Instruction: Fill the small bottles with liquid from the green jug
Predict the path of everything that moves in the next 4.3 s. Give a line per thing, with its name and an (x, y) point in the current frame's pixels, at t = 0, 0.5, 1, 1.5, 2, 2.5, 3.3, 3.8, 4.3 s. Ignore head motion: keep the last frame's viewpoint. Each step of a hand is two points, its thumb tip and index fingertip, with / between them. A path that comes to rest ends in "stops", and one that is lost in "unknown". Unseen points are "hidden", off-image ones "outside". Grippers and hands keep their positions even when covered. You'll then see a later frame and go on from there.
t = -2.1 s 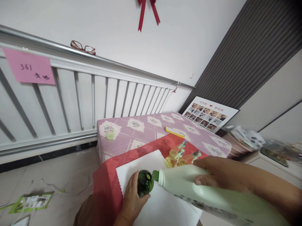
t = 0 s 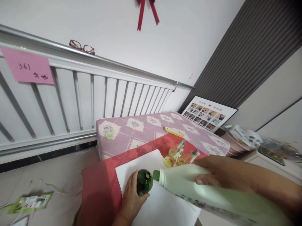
light green jug: (209, 193) (209, 194) (209, 194) (209, 194) (209, 193) (208, 194) (172, 160) (160, 159) (158, 160)
right hand: (197, 177)/(198, 178) (197, 176)/(199, 178) (197, 177)/(198, 178) (198, 176)/(198, 178) (196, 176)/(198, 178) (191, 173)/(195, 171) (185, 160)/(182, 162) (168, 170)/(166, 165) (177, 188)/(174, 181)

